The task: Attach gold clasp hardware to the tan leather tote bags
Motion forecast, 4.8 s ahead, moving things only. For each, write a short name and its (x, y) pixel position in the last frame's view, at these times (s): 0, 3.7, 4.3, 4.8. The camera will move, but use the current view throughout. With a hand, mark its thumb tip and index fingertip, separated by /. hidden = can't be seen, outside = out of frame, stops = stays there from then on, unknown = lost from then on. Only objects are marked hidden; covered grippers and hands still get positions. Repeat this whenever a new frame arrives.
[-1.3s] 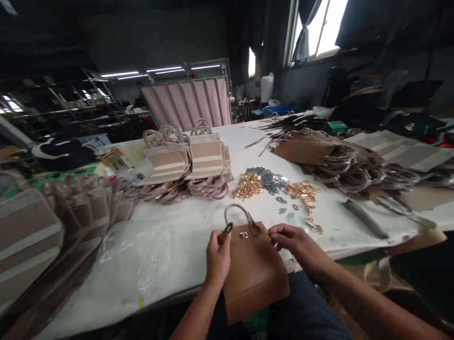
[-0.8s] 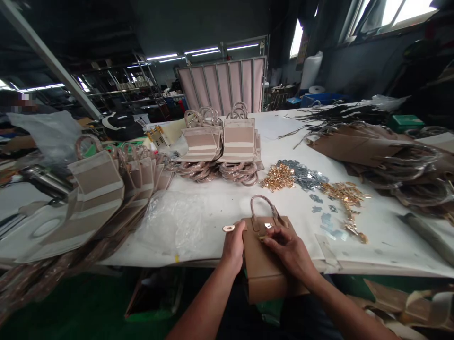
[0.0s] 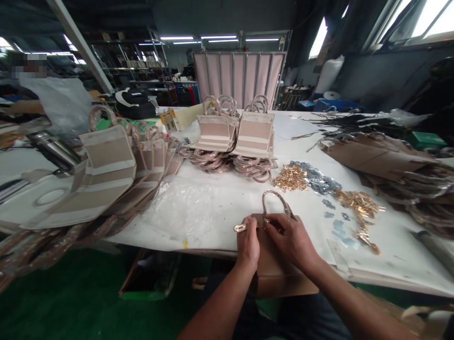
tan leather tote bag with gold clasp: (282, 259) (276, 263) (274, 252) (274, 252)

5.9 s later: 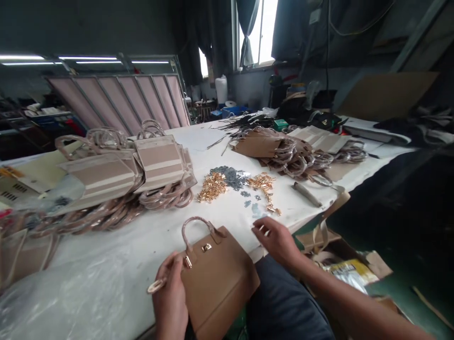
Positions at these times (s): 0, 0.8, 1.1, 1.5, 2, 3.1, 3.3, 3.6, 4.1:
tan leather tote bag with gold clasp: (218, 280) (227, 282) (226, 282) (224, 288) (222, 279) (227, 284) (230, 284) (232, 286) (235, 286)
small gold strap fitting: hidden hidden (284, 218) (227, 260) (221, 240) (233, 233) (235, 231) (238, 234) (238, 237)
left hand: (182, 256)/(176, 254) (217, 241)/(224, 233) (222, 237)/(220, 239) (226, 238)/(225, 238) (218, 222)/(219, 231) (220, 242)/(216, 235) (223, 243)/(219, 236) (226, 244)/(222, 239) (231, 242)/(228, 241)
right hand: (255, 229)/(255, 229) (284, 217)/(283, 219) (287, 217)/(283, 218) (232, 255)/(228, 257) (224, 240)/(220, 240) (237, 232)/(234, 236) (240, 232)/(238, 237) (243, 240)/(238, 236) (245, 241)/(237, 238)

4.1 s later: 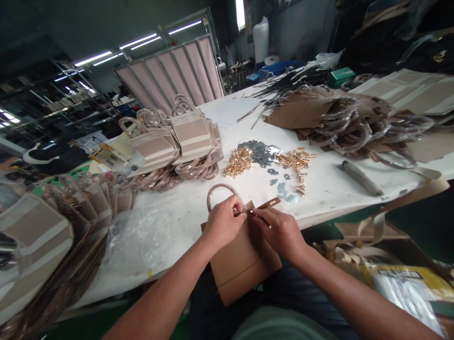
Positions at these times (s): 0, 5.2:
left hand: (242, 215)/(239, 214) (212, 203)/(210, 203)
right hand: (257, 216)/(250, 212) (268, 198)/(267, 196)

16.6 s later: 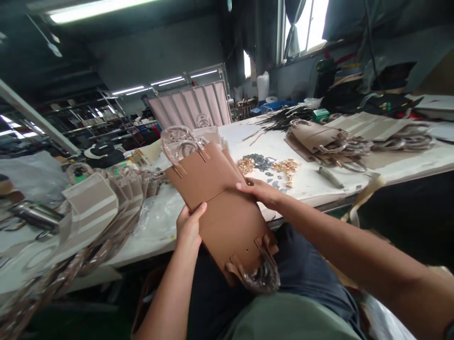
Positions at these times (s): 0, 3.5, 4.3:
stack of flat tan bag panels with handles: (221, 208) (224, 210) (230, 210)
right hand: (235, 185)/(233, 183) (197, 177)/(199, 174) (257, 230)/(254, 207)

